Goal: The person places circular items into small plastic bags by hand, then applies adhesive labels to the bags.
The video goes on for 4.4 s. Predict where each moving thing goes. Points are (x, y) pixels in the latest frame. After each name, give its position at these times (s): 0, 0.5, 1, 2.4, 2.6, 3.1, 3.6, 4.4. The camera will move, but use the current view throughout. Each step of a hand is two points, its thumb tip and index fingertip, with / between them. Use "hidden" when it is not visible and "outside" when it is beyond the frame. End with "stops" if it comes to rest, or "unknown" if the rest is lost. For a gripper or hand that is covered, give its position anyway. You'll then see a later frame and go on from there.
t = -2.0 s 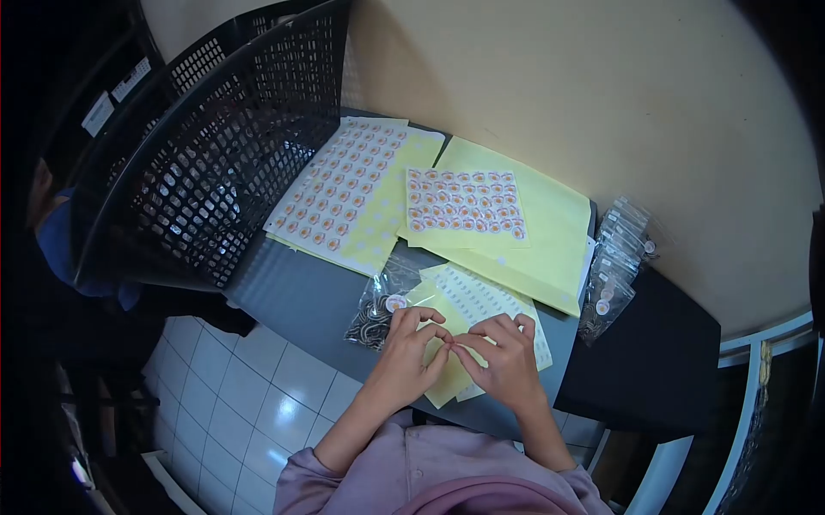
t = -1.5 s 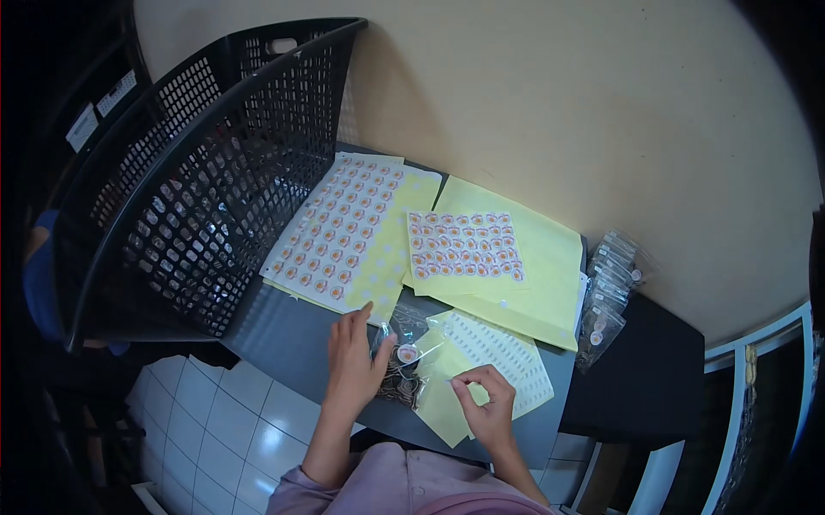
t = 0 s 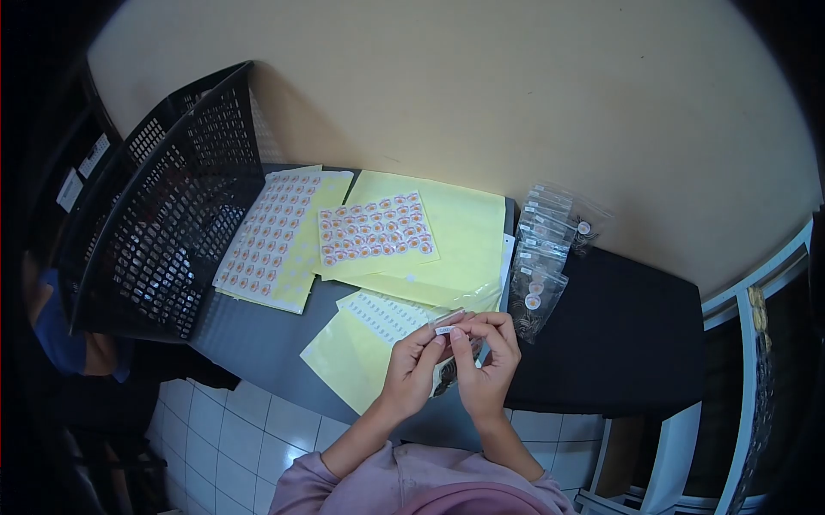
clear bag of dark rings: (455, 342) (490, 342) (518, 354) (619, 254) (597, 232) (619, 282) (616, 234) (586, 222)
clear bag of dark rings: (586, 227) (586, 227) (586, 227) (586, 227) (586, 227) (593, 303) (483, 373) (290, 386)
small white label: (443, 331) (475, 342) (487, 339) (625, 228) (596, 207) (606, 210) (616, 213) hidden
left hand: (441, 338)/(460, 312) (473, 349)/(491, 327) (491, 336)/(507, 333) (521, 358)/(512, 326) (519, 360)/(513, 335) (544, 354)/(530, 315) (453, 367)/(451, 348) (266, 383)/(268, 373)
right hand: (455, 332)/(459, 328) (487, 342)/(503, 350) (520, 376)/(548, 330) (605, 280)/(611, 261) (589, 254)/(591, 240) (610, 316)/(605, 297) (602, 254)/(607, 245) (602, 260)/(622, 254)

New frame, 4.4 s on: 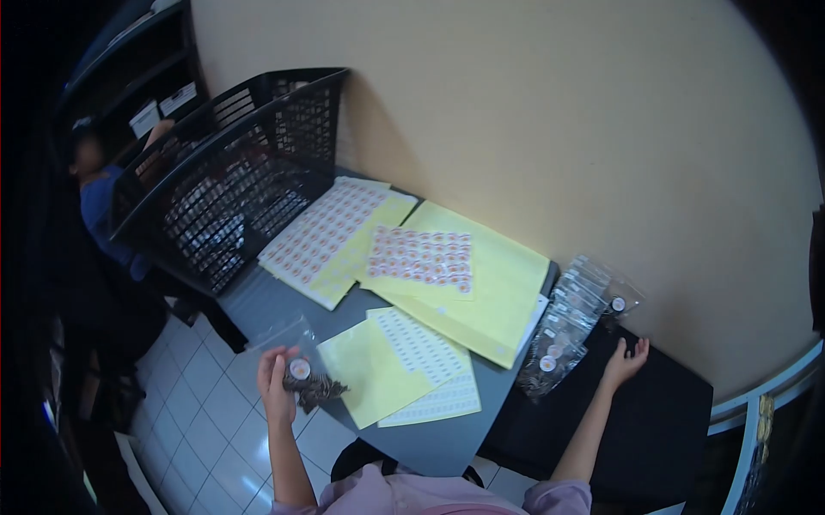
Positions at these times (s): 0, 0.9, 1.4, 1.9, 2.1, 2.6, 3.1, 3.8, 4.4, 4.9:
clear bag of dark rings: (299, 367) (334, 369) (333, 367) (332, 361) (330, 339) (323, 325) (333, 317) (452, 401) (634, 354) (622, 313)
left hand: (278, 356)/(283, 349) (343, 347)/(368, 355) (345, 346)/(367, 354) (341, 349)/(360, 341) (341, 346)/(357, 329) (333, 350)/(351, 324) (340, 350)/(358, 319) (439, 393)/(451, 357) (488, 435)/(490, 398) (490, 430)/(494, 412)
right hand: (624, 340)/(645, 339) (399, 379)/(420, 362) (404, 375)/(416, 367) (422, 372)/(426, 371) (346, 351)/(347, 349) (322, 345)/(325, 345) (326, 344)/(328, 335) (463, 412)/(512, 398) (614, 370)/(624, 365) (607, 326)/(621, 321)

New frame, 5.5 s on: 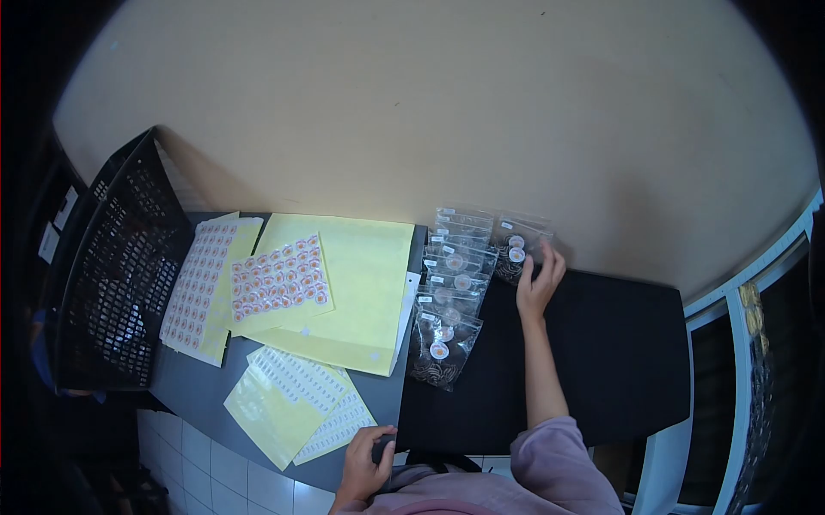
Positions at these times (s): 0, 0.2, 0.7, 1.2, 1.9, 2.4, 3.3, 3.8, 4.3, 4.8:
left hand: (392, 445)/(390, 430) (390, 445)/(389, 431) (360, 451)/(359, 448) (312, 449)/(305, 443) (286, 454)/(278, 447) (282, 459)/(274, 453) (277, 465)/(269, 460) (280, 463)/(272, 457) (283, 464)/(274, 457) (316, 457)/(307, 450)
right hand: (530, 258)/(546, 241) (499, 230)/(495, 215) (494, 233)/(487, 216) (482, 239)/(477, 224) (488, 252)/(480, 235) (493, 256)/(487, 239) (493, 276)/(485, 267) (490, 299)/(482, 294) (488, 328)/(480, 321) (433, 374)/(466, 345)

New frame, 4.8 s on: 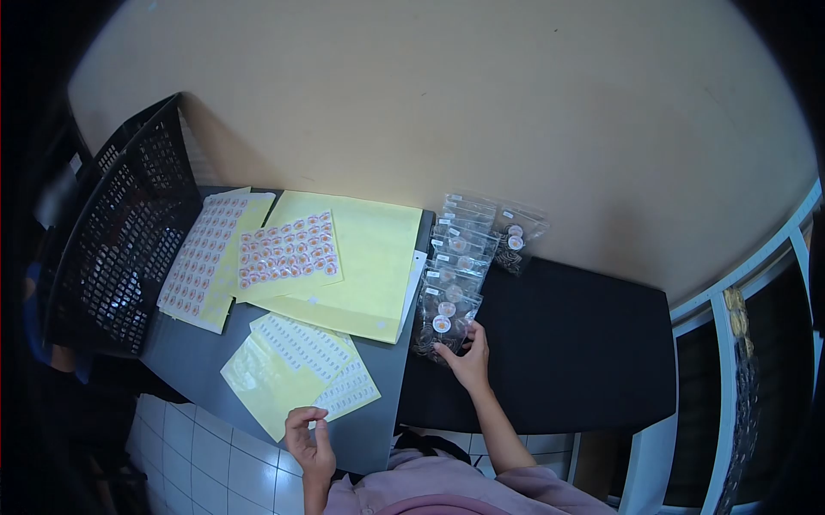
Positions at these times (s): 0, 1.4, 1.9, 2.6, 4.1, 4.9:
clear bag of dark rings: hidden hidden hidden hidden (174, 302) (151, 319)
left hand: (319, 422)/(311, 413) (153, 395)/(141, 391) (89, 417)/(88, 411) (102, 425)/(95, 430) (170, 345)/(149, 329) (138, 302)/(136, 307)
right hand: (436, 347)/(467, 321) (186, 231)/(174, 221) (49, 242)/(49, 239) (121, 302)/(116, 284) (191, 288)/(193, 275) (161, 301)/(161, 293)

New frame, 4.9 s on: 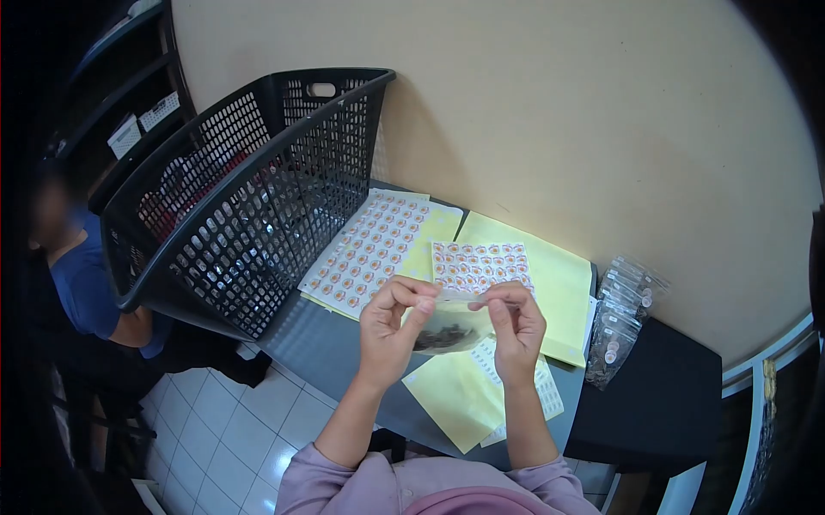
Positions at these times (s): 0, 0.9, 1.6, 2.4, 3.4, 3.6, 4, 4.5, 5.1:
clear bag of dark rings: (451, 324) (455, 317) (460, 325) (464, 317) (436, 334) (379, 355) (428, 367) (435, 375) (439, 378)
left hand: (423, 300)/(417, 305) (438, 305)/(436, 283) (453, 309)/(433, 262) (463, 306)/(442, 254) (399, 306)/(404, 258) (378, 280)/(388, 245) (474, 345)/(496, 338) (477, 356)/(493, 350) (481, 354)/(495, 352)
right hand: (484, 308)/(481, 299) (488, 306)/(505, 286) (480, 303)/(499, 261) (473, 307)/(504, 274) (504, 317)/(515, 265) (521, 348)/(538, 312) (498, 389)/(520, 371) (494, 385)/(516, 369) (501, 383)/(508, 374)

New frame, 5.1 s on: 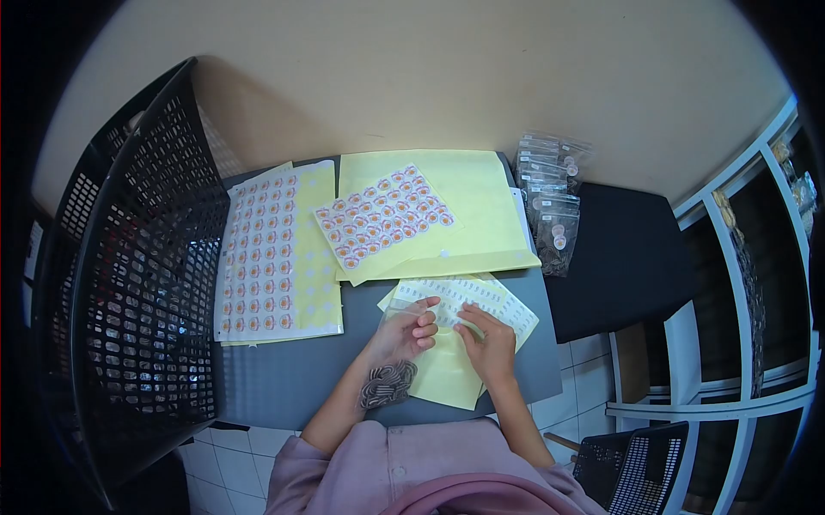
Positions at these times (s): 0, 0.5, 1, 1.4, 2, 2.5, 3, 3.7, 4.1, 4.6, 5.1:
clear bag of dark rings: (394, 358) (409, 373) (396, 290) (386, 298) (382, 309) (392, 364) (358, 363) (371, 276) (399, 254) stops
small white label: hidden (473, 322) (387, 318) (377, 319) (372, 321) (353, 382) (323, 358) hidden hidden hidden hidden
left hand: (423, 312)/(437, 300) (407, 304)/(417, 287) (352, 302)/(365, 266) (346, 314)/(354, 274) (365, 331)/(330, 286) (367, 373)/(310, 324) (331, 357)/(334, 350) (369, 206)/(393, 224) (407, 199)/(440, 214) stops
right hand: (460, 328)/(463, 315) (476, 327)/(478, 321) (395, 322)/(397, 311) (386, 321)/(388, 311) (375, 327)/(396, 288) (404, 352)/(419, 283) (371, 363)/(369, 336) (455, 222)/(455, 207) (452, 225)/(453, 212) stops

